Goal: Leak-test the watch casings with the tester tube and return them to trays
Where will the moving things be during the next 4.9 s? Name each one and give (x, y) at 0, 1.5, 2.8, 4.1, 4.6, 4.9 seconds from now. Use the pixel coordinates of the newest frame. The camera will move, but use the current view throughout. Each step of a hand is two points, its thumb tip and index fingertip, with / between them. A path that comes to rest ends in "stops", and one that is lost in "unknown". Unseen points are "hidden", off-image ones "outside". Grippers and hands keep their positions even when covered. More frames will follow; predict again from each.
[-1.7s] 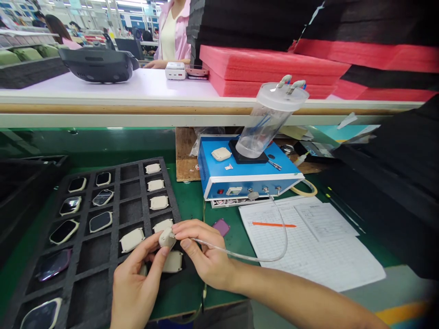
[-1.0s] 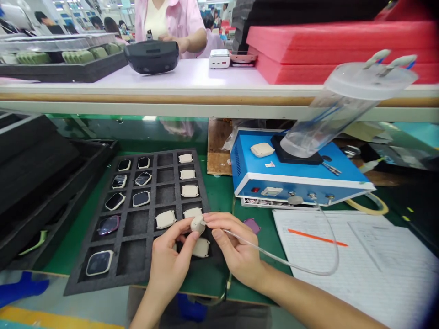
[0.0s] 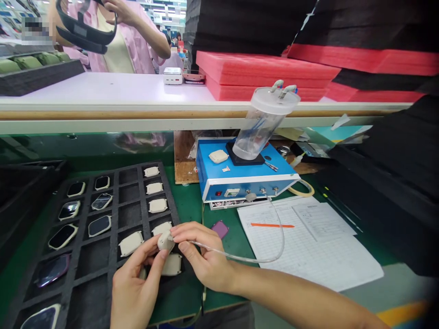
clear tester tube: (262, 261) (261, 261) (263, 277) (264, 272) (261, 271) (260, 271)
cream watch casing: (165, 241) (166, 242) (130, 221) (131, 215) stops
cream watch casing: (99, 225) (99, 225) hidden (154, 243) (161, 244) (160, 244)
left hand: (165, 250)/(163, 238) (166, 249)/(163, 238) (126, 218)/(140, 212) (163, 245)/(153, 240) (170, 248)/(160, 246) (171, 248)/(161, 247)
right hand: (180, 243)/(171, 245) (180, 243)/(172, 246) (184, 252)/(174, 256) (190, 244)/(180, 246) stops

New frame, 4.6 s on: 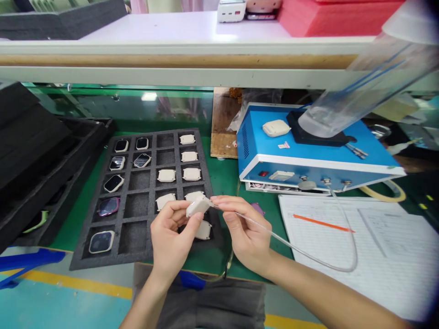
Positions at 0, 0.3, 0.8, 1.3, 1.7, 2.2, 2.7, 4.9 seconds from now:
cream watch casing: (198, 206) (198, 206) (199, 206) (198, 206) (198, 204) (198, 204) (198, 203) (195, 215)
left hand: (203, 211)/(192, 208) (204, 212)/(193, 208) (204, 213)/(194, 209) (204, 213)/(193, 209) (204, 211)/(190, 205) (204, 213)/(191, 206) (205, 212)/(191, 204) (206, 224)/(200, 215)

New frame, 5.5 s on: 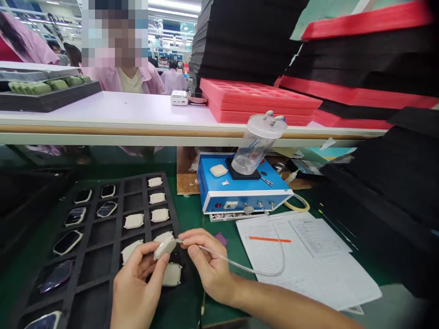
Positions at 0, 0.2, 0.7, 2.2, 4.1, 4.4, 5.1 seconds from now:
cream watch casing: (165, 247) (140, 206) (137, 201) stops
cream watch casing: (107, 209) (108, 210) (111, 211) (177, 246) hidden hidden (178, 241)
left hand: (167, 248)/(160, 244) (140, 212)/(142, 206) (111, 214)/(113, 208) (178, 255)/(176, 243) unknown

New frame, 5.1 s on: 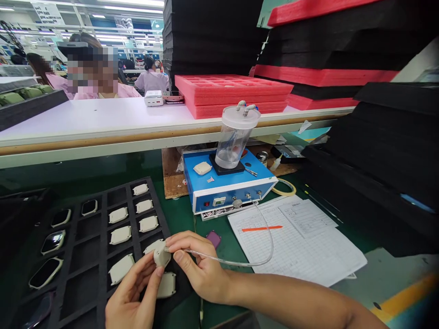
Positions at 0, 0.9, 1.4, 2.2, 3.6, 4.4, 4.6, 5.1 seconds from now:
clear tester tube: (252, 264) (254, 270) (251, 268) (254, 281) (253, 278) (247, 277) stops
cream watch casing: (162, 255) (163, 259) (161, 258) (135, 225) (119, 201) stops
cream watch casing: (89, 207) (89, 207) (89, 207) (89, 207) (145, 265) (153, 262) stops
left hand: (167, 266)/(156, 254) (162, 271)/(158, 256) (162, 269)/(158, 255) (126, 230)/(137, 220) (159, 263)/(147, 249) (164, 266)/(156, 254) stops
right hand: (174, 253)/(165, 255) (176, 257)/(167, 261) (175, 255)/(166, 260) (179, 259)/(169, 263) stops

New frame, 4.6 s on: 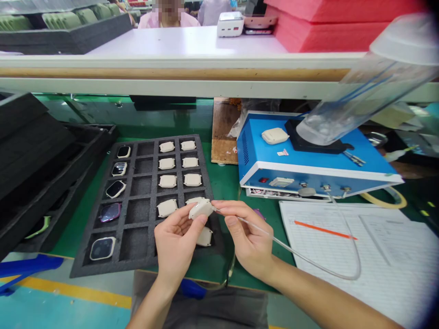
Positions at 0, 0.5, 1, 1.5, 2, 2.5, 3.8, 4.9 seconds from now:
clear tester tube: (322, 269) (321, 268) (330, 264) (331, 264) (329, 269) (327, 270) (319, 281) (337, 274)
cream watch casing: (201, 209) (200, 210) (204, 206) (202, 207) (200, 209) (200, 209) (129, 240) (154, 240)
cream watch casing: (102, 248) (102, 248) (102, 248) (102, 248) (102, 248) (102, 248) hidden (148, 240)
left hand: (207, 215)/(200, 203) (208, 215)/(201, 204) (209, 211)/(197, 201) (207, 212)/(196, 201) (209, 216)/(200, 204) (208, 216)/(200, 205) (131, 238)/(137, 225) (153, 233)/(154, 221)
right hand: (228, 216)/(219, 215) (227, 216)/(218, 215) (228, 212)/(217, 212) (227, 212)/(216, 211) (226, 215)/(216, 215) (225, 215)/(216, 215) (225, 224)/(217, 224) (224, 220)/(216, 217)

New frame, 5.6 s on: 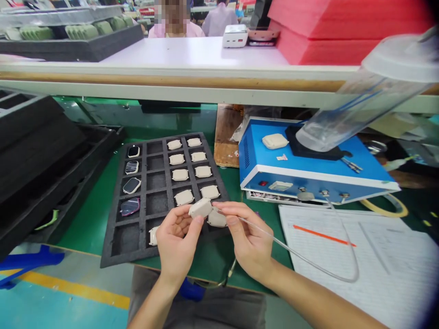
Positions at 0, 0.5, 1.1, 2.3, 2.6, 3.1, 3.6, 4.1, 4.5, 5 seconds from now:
clear tester tube: (322, 270) (316, 266) (314, 265) (323, 261) (323, 263) (323, 263) (323, 261) (323, 262) (323, 265) (319, 263)

